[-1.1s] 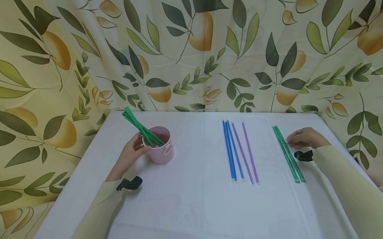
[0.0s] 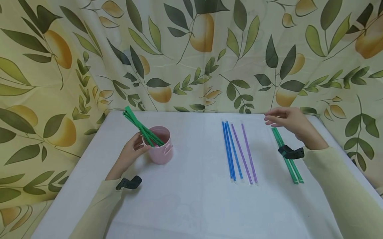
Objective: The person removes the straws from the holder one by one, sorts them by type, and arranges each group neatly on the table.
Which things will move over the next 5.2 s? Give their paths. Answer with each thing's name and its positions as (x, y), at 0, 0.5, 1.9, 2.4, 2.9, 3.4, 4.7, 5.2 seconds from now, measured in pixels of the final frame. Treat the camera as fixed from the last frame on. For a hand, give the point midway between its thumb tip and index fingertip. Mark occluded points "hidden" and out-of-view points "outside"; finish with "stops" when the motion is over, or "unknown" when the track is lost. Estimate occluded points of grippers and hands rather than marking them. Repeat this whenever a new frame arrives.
green wrapped straw: (144, 129) (144, 129) (144, 129) (144, 129) (144, 129) (144, 129) (152, 121) (152, 120)
right hand: (271, 116) (242, 114) (166, 118) (154, 121) (150, 123) (149, 125) (156, 119) (157, 117)

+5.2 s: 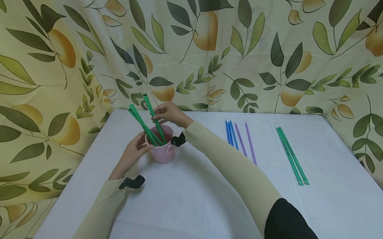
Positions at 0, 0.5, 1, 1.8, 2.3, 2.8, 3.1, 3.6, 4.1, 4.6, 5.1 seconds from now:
green wrapped straw: (155, 119) (161, 114) (173, 105) (186, 95) (193, 100) (203, 107) (212, 110) (228, 112) (244, 113) (259, 117) (273, 119)
right hand: (160, 117) (166, 108) (181, 98) (193, 89) (199, 95) (209, 101) (218, 103) (234, 104) (250, 105) (264, 109) (277, 110)

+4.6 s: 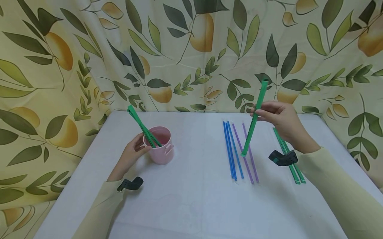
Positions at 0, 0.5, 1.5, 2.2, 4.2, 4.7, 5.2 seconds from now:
green wrapped straw: (255, 117) (268, 118) (291, 126) hidden hidden hidden (288, 153)
right hand: (260, 109) (272, 110) (298, 119) (301, 128) unknown

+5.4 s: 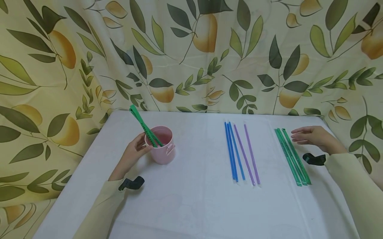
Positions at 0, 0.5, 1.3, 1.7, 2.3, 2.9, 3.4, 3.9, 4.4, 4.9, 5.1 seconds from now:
right hand: (298, 134) (287, 126) (250, 124) (232, 129) (207, 128) (192, 121) (179, 115) (163, 115) (154, 121) (150, 127) (149, 129)

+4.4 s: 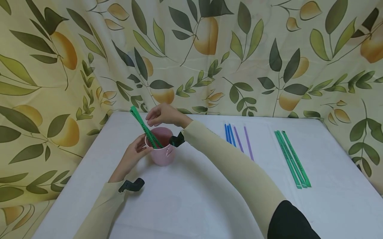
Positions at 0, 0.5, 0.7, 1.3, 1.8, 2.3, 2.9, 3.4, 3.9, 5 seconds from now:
green wrapped straw: (145, 127) (143, 130) (142, 132) (143, 131) (143, 131) (143, 132) (148, 127) (154, 123) (157, 112) (168, 98)
right hand: (155, 122) (150, 128) (149, 130) (148, 128) (149, 129) (148, 131) (153, 127) (157, 121) (159, 107) (169, 93)

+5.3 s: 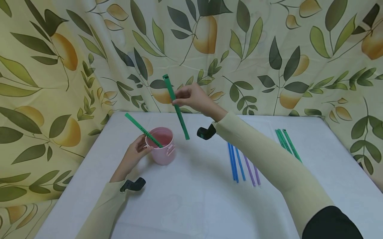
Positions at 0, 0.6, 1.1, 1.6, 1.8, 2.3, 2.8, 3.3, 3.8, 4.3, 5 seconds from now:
green wrapped straw: (177, 107) (190, 117) (210, 126) (234, 132) (242, 135) (264, 138) (280, 145) (287, 149) (285, 151) (285, 153) (285, 155)
right hand: (179, 101) (192, 112) (211, 119) (235, 122) (244, 124) (266, 126) (281, 131) (287, 134) (286, 136) (285, 140) (285, 141)

